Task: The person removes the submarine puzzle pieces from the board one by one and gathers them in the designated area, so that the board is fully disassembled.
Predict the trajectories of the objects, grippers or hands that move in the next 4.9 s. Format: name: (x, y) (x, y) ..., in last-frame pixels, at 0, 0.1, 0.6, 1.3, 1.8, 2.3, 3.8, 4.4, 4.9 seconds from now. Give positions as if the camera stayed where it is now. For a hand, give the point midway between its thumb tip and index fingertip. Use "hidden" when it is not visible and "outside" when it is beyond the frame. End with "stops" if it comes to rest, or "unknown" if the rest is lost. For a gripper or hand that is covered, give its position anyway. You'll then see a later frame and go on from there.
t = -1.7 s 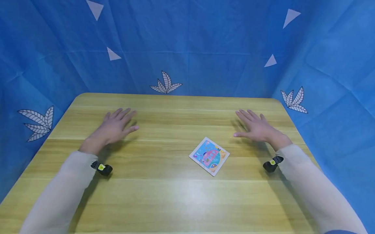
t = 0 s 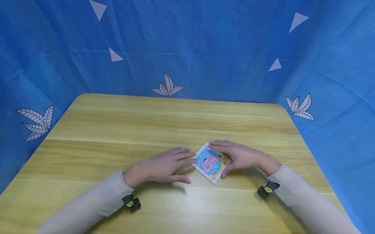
submarine puzzle board: (210, 162) (211, 163) (211, 163) (206, 163) (201, 162) (195, 157) (186, 145) stops
light blue edge puzzle piece: (203, 155) (203, 155) (203, 155) (199, 155) (198, 152) (193, 148) (186, 138) stops
blue and pink corner puzzle piece: (198, 162) hidden hidden hidden hidden (185, 149) hidden hidden hidden
left hand: (195, 169) (197, 171) (201, 176) (195, 173) (192, 166) (190, 162) unknown
right hand: (216, 161) (216, 161) (214, 162) (212, 162) (209, 161) (204, 158) (195, 147) (194, 146) (196, 140)

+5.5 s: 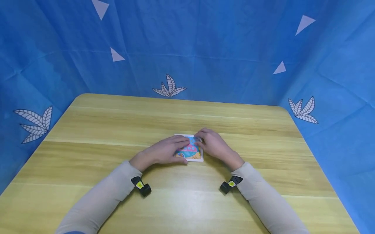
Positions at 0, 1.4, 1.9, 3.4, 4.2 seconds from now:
blue corner puzzle piece: (197, 140) (196, 139) (196, 140) (197, 141) (208, 138)
right hand: (196, 139) (195, 139) (195, 139) (196, 137) (208, 130)

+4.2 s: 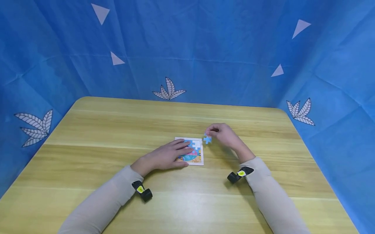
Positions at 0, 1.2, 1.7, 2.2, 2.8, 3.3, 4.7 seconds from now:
blue corner puzzle piece: (207, 140) (240, 139) (243, 141) stops
right hand: (207, 132) (239, 134) (242, 135) (240, 135) (232, 132) (217, 134) (195, 143)

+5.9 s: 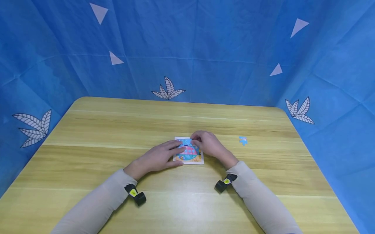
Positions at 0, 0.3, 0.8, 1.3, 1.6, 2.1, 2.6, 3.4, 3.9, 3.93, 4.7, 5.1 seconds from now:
light blue edge puzzle piece: (188, 142) (188, 141) (188, 140) (195, 137) (199, 137) (209, 134) (219, 132) (230, 136) stops
right hand: (192, 140) (192, 139) (193, 138) (199, 134) (203, 133) (213, 131) (223, 130) (233, 133) stops

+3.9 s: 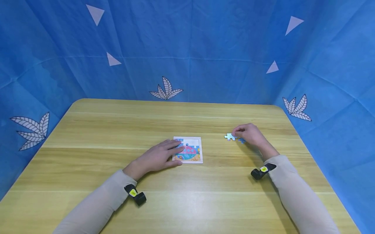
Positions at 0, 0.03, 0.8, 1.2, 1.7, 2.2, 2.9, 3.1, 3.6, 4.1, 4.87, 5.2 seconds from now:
right hand: (233, 133) (233, 133) (233, 133) (233, 133) (226, 133) (215, 134) (198, 138) (195, 139) (187, 141) (184, 143) stops

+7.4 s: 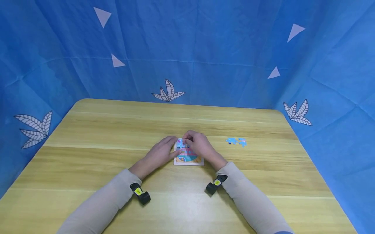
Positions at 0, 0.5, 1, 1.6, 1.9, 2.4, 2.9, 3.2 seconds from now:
blue and pink corner puzzle piece: (180, 143) (184, 139) (192, 135) (205, 136) (211, 137) (217, 138) (220, 140) (221, 140)
right hand: (185, 140) (188, 135) (194, 132) (208, 133) (213, 133) (220, 133) stops

